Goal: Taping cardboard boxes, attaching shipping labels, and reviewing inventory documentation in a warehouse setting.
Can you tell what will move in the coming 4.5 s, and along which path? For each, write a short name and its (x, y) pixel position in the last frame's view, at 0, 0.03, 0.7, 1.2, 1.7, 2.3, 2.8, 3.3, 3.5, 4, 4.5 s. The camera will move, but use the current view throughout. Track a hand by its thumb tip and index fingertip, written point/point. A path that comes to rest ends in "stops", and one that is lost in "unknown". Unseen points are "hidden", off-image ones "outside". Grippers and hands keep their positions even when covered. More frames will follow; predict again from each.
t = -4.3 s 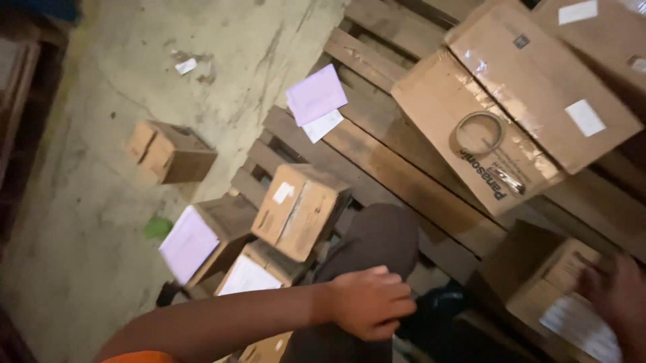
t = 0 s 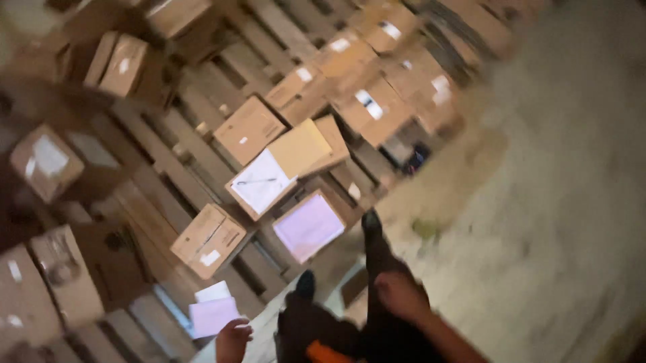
purple carbon-copy sheet: (309, 226) (309, 226) (309, 226) (309, 226) (309, 226) (309, 236) (303, 246) (245, 256) (242, 266) (254, 273) (261, 269)
left hand: (249, 333)/(250, 335) (249, 333)/(250, 335) (279, 279)/(275, 277) (266, 291)/(269, 283) (267, 284)/(267, 274) (298, 264)/(285, 254) (288, 260)/(280, 253) (242, 279)/(238, 273) (236, 286)/(233, 281) (239, 286)/(239, 284) (244, 281)/(244, 280)
right hand: (381, 298)/(380, 299) (378, 296)/(379, 302) (355, 204)/(349, 199) (346, 208)/(345, 206) (330, 215)/(319, 195) (315, 209)/(311, 204) (308, 213)/(306, 213) (313, 225)/(305, 214) (316, 221)/(307, 208) (314, 211)/(313, 208) (315, 205)/(313, 204)

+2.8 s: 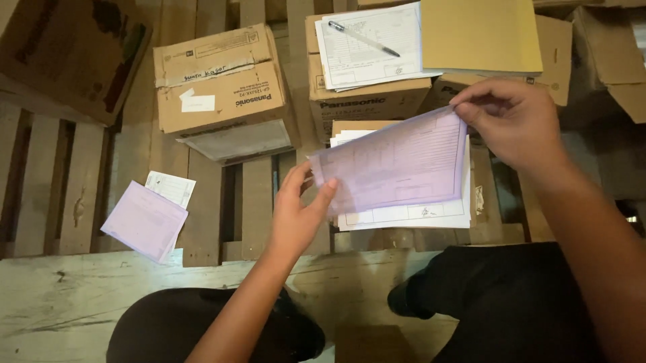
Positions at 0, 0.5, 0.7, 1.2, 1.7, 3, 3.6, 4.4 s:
purple carbon-copy sheet: (394, 163) (256, 98) (235, 120) (247, 163) (262, 179) (161, 216) stops
white filled-in form: (406, 215) (406, 215) (406, 215) (405, 179) (408, 166) (428, 173) (413, 168) (426, 169)
left hand: (330, 181)/(322, 162) (215, 143)/(218, 132) (193, 151)/(198, 142) (202, 167)/(205, 168) (221, 181)/(221, 183) (164, 249)/(168, 247) (189, 183)/(180, 188) (392, 237)/(394, 204)
right hand: (456, 107)/(454, 101) (442, 142)/(436, 116) (443, 149)/(439, 116) (441, 138)/(440, 132) (455, 123)/(452, 119) (469, 123)/(470, 120) (458, 126)/(459, 125) (466, 109)/(465, 121)

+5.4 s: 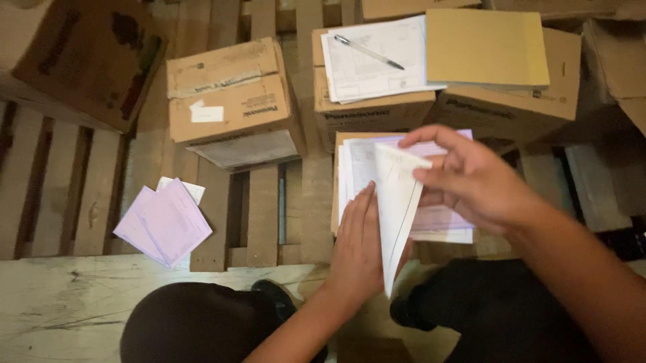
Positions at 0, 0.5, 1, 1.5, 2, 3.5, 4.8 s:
white filled-in form: (398, 210) (367, 212) (361, 212) (346, 187) (314, 169) (290, 186) (276, 229)
purple form pad: (434, 182) (426, 195) (426, 195) (426, 195) (417, 188) (435, 212) (451, 196)
left hand: (407, 242)/(378, 193) (385, 242)/(381, 214) (391, 245)/(389, 220) (354, 214)/(350, 198) (324, 211)/(310, 178) (251, 197)/(248, 198) (234, 220)/(224, 244)
right hand: (415, 173)/(402, 150) (458, 170)/(463, 116) (397, 253)/(394, 207) (437, 181)/(432, 141) (413, 180)/(409, 145) (359, 201)/(367, 163) (349, 214)/(348, 173)

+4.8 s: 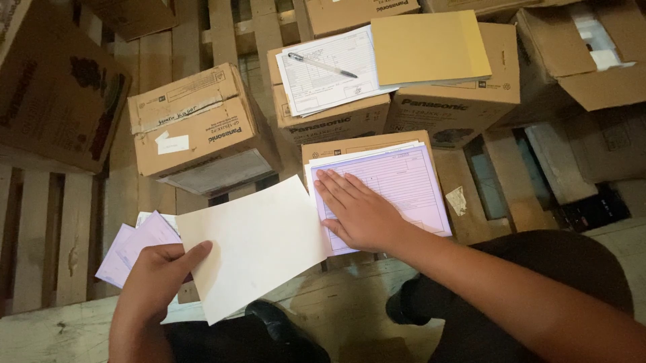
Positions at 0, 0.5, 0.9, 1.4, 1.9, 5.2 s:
white filled-in form: (253, 248) (217, 253) (175, 257) (314, 257) (332, 234) hidden
left hand: (209, 246)/(201, 271) (172, 257)/(178, 275) (166, 246)/(169, 265) (348, 287)/(335, 266) (272, 259)/(291, 256) unknown
right hand: (322, 223)/(316, 183) (323, 222)/(316, 183) (308, 253)/(279, 234) (343, 198)/(289, 243) (344, 249)/(312, 214) outside

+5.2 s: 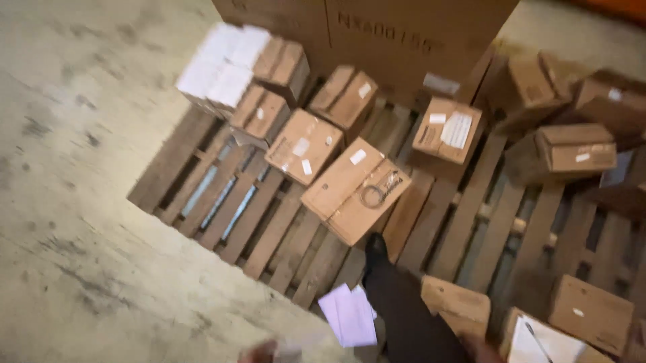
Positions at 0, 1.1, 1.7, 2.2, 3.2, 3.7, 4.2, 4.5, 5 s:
white filled-in form: hidden (232, 227) (272, 160) (295, 149) stops
right hand: (443, 345)/(439, 351) (384, 261)/(381, 265) (368, 221)/(368, 221) (382, 204)/(386, 204) (403, 187)/(417, 184) (401, 186)/(413, 176) (400, 190)/(412, 180) (402, 192)/(411, 181) (403, 196)/(413, 182)

